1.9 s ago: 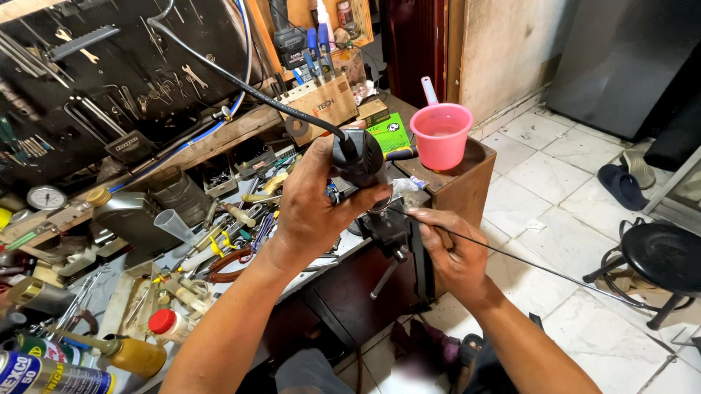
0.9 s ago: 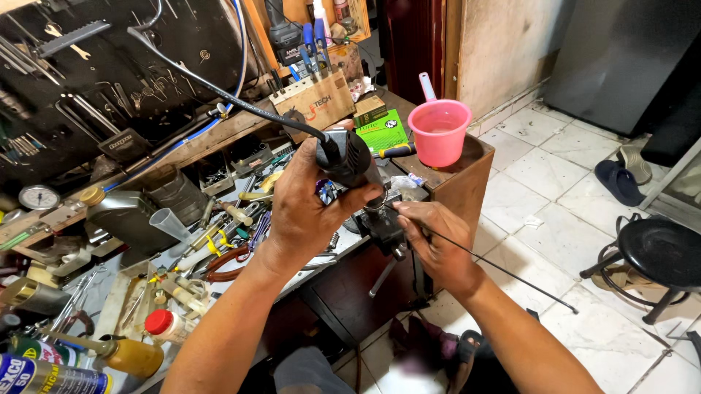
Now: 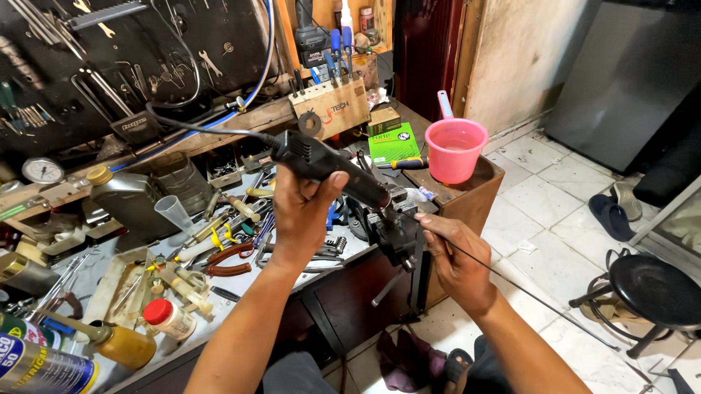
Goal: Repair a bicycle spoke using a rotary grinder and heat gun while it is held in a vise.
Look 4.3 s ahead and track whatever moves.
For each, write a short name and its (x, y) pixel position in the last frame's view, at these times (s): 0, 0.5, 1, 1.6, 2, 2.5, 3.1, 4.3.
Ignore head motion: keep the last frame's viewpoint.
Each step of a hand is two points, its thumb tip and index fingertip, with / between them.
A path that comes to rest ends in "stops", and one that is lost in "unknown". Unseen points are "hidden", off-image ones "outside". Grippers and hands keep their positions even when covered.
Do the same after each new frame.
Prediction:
black corded heat gun: (329, 169) (313, 187) (313, 190) (315, 177) (316, 171) (306, 173) (301, 175) (301, 178)
thin black bicycle spoke: (515, 285) hidden hidden (531, 339) (535, 356) (523, 343) (513, 343) (513, 341)
left hand: (339, 174)/(319, 162) (309, 186)/(285, 171) (310, 193)/(287, 175) (309, 172)/(291, 157) (312, 172)/(302, 145) (303, 182)/(296, 151) stops
right hand: (427, 230)/(420, 224) (431, 212)/(418, 230) (453, 227)/(431, 236) (497, 335)/(485, 341) (499, 350)/(487, 352) (488, 346)/(482, 347) stops

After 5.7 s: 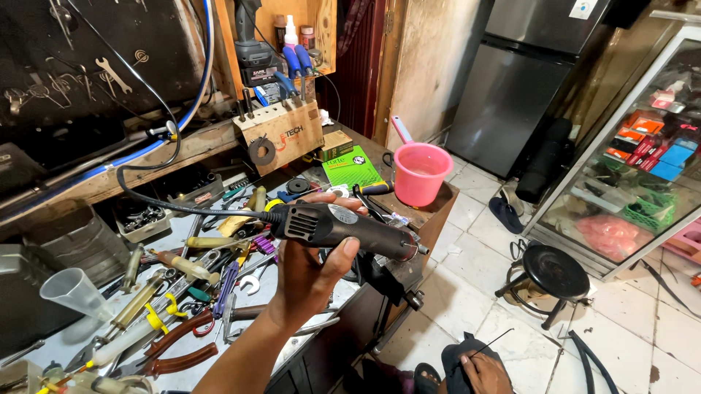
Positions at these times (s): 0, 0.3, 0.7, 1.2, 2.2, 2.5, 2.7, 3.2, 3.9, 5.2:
black corded heat gun: (347, 230) (348, 229) (344, 226) (339, 221) (345, 226) (336, 221) (339, 222) (349, 230) (337, 219) (339, 221)
left hand: (351, 243)/(335, 201) (352, 242)/(334, 201) (349, 236)/(332, 199) (347, 232)/(329, 197) (350, 236)/(333, 199) (344, 231)/(329, 196) (348, 231)/(329, 194) (355, 242)/(337, 200) (346, 229)/(328, 196) (348, 230)/(329, 200)

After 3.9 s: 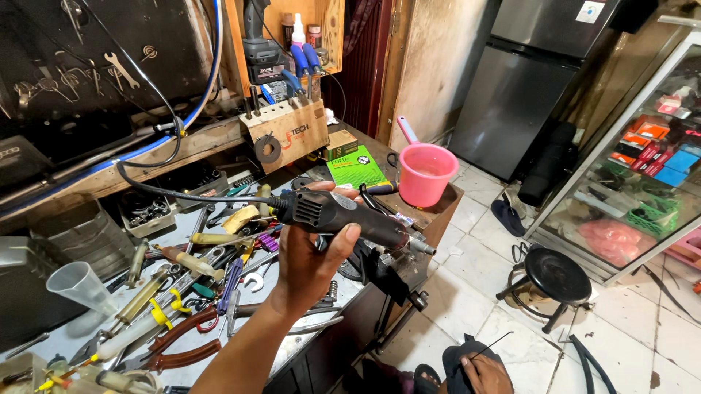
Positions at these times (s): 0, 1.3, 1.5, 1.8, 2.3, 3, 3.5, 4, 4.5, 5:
black corded heat gun: (346, 218) (348, 219) (349, 220) (356, 226) (361, 228) (356, 227) (353, 224) (351, 220) (358, 227) (360, 230)
left hand: (354, 228)/(337, 194) (356, 228)/(338, 198) (357, 228)/(339, 198) (363, 238)/(344, 196) (366, 241)/(349, 201) (364, 238)/(345, 197) (361, 232)/(345, 198) (360, 229)/(342, 196) (364, 238)/(346, 198) (368, 243)/(349, 199)

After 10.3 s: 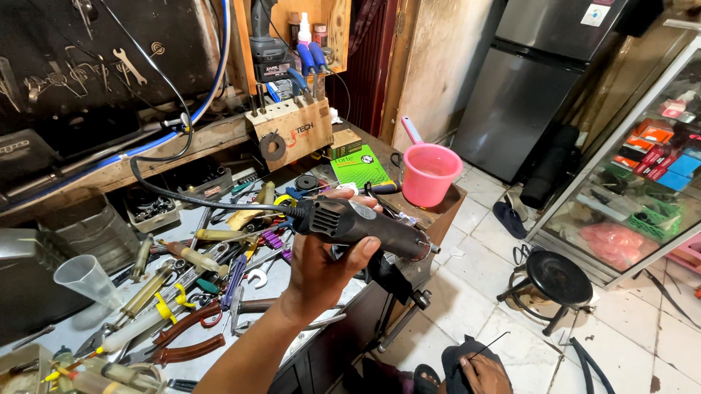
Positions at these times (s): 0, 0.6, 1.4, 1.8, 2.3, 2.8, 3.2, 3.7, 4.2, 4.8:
black corded heat gun: (365, 229) (365, 228) (411, 231) (474, 222) (546, 199) (548, 193) (550, 195) (551, 194) (544, 194) (506, 186)
thin black bicycle spoke: (484, 348) (484, 349) (482, 350) (492, 352) (495, 357) stops
left hand: (374, 241)/(354, 197) (375, 241)/(355, 197) (431, 249)/(404, 189) (502, 254)/(480, 196) (562, 238)/(559, 158) (558, 234)/(557, 151) (559, 236)/(556, 152) (560, 237)/(557, 152) (553, 234)/(551, 152) (521, 219)/(510, 144)
right hand: (462, 359)/(459, 361) (463, 359)/(460, 361) (462, 361)/(457, 364) (469, 361)/(462, 367) (477, 363)/(466, 367) stops

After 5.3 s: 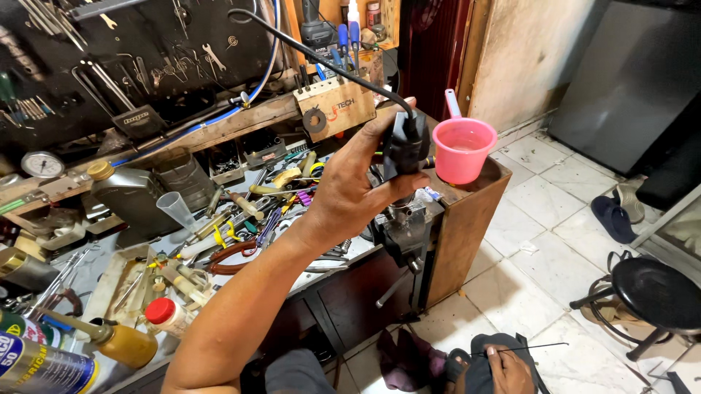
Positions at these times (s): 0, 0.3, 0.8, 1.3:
black corded heat gun: (406, 147) (338, 183) (315, 197) (316, 190)
thin black bicycle spoke: (517, 348) (519, 287) (511, 290) (505, 292)
left hand: (426, 181)/(405, 105) (350, 193)/(320, 152) (319, 200)/(288, 173) (318, 194)/(291, 168)
right hand: (493, 347)/(482, 352) (475, 297)/(458, 283) (435, 233)/(428, 201) (474, 323)/(462, 316)

